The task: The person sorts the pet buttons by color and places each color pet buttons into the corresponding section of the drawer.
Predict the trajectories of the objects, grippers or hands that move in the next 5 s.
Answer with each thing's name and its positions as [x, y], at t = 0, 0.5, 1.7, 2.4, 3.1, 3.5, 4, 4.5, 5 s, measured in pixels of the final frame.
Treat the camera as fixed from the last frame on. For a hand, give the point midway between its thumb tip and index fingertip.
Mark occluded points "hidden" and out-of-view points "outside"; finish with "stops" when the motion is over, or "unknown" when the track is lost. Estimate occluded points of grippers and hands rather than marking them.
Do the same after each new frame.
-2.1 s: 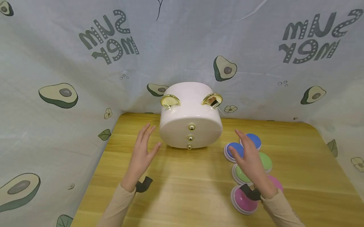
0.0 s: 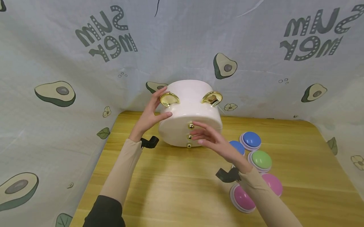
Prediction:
white top drawer with gold knob: [190, 124] [190, 124] [190, 125] [191, 129] [191, 134] [192, 137] [192, 139] stops
right hand: [202, 133] [198, 131] [195, 131] [196, 141] [197, 153] [198, 159] [198, 168] [198, 170] [198, 171]

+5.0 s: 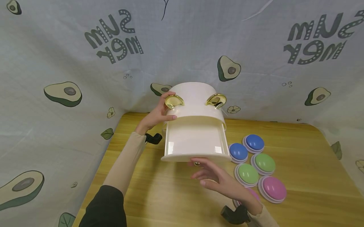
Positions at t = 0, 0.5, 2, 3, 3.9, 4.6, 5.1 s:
pink pet button: [248, 199] [248, 199] [248, 199] [248, 199] [249, 200] [253, 196] [259, 183]
right hand: [202, 172] [219, 172] [272, 193] [259, 204] [256, 202] [262, 197] [269, 185]

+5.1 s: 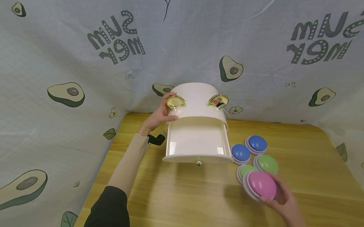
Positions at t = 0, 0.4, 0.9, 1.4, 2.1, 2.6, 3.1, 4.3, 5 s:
pink pet button: [260, 185] [264, 174] [262, 163] [249, 152] [216, 140] [194, 136] [187, 133] [181, 138] [183, 144]
right hand: [272, 187] [276, 175] [274, 164] [260, 152] [226, 140] [202, 134] [194, 132] [186, 136] [187, 137]

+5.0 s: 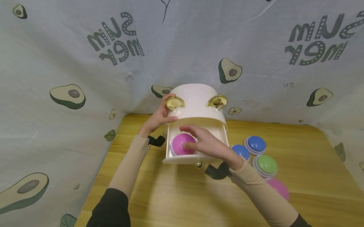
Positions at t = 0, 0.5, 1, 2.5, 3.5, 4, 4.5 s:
right hand: [188, 137] [194, 134] [213, 130] [283, 153] [291, 170] [290, 181] [287, 185]

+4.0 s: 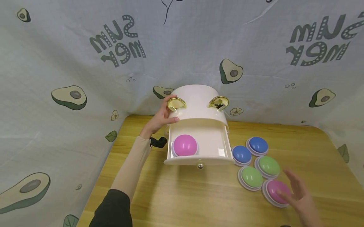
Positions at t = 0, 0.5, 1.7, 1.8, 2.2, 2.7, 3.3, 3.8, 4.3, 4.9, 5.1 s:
pink pet button: [278, 192] [278, 192] [278, 194] [280, 194] [284, 187] [284, 173] [277, 161] [265, 150] [249, 144] [228, 138] [222, 137]
right hand: [292, 182] [290, 186] [290, 192] [292, 192] [295, 186] [296, 172] [289, 159] [277, 149] [260, 143] [238, 137] [232, 135]

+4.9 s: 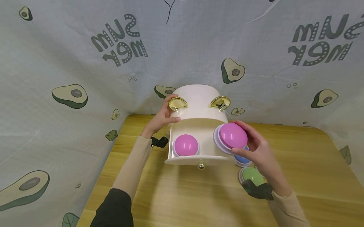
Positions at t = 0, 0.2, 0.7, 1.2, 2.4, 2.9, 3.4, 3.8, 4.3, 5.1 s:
pink pet button: [231, 137] [225, 137] [218, 136] [215, 137] stops
right hand: [240, 137] [234, 135] [227, 134] [222, 135] [218, 135] [219, 135] [226, 136] [230, 143] [225, 162] [215, 178]

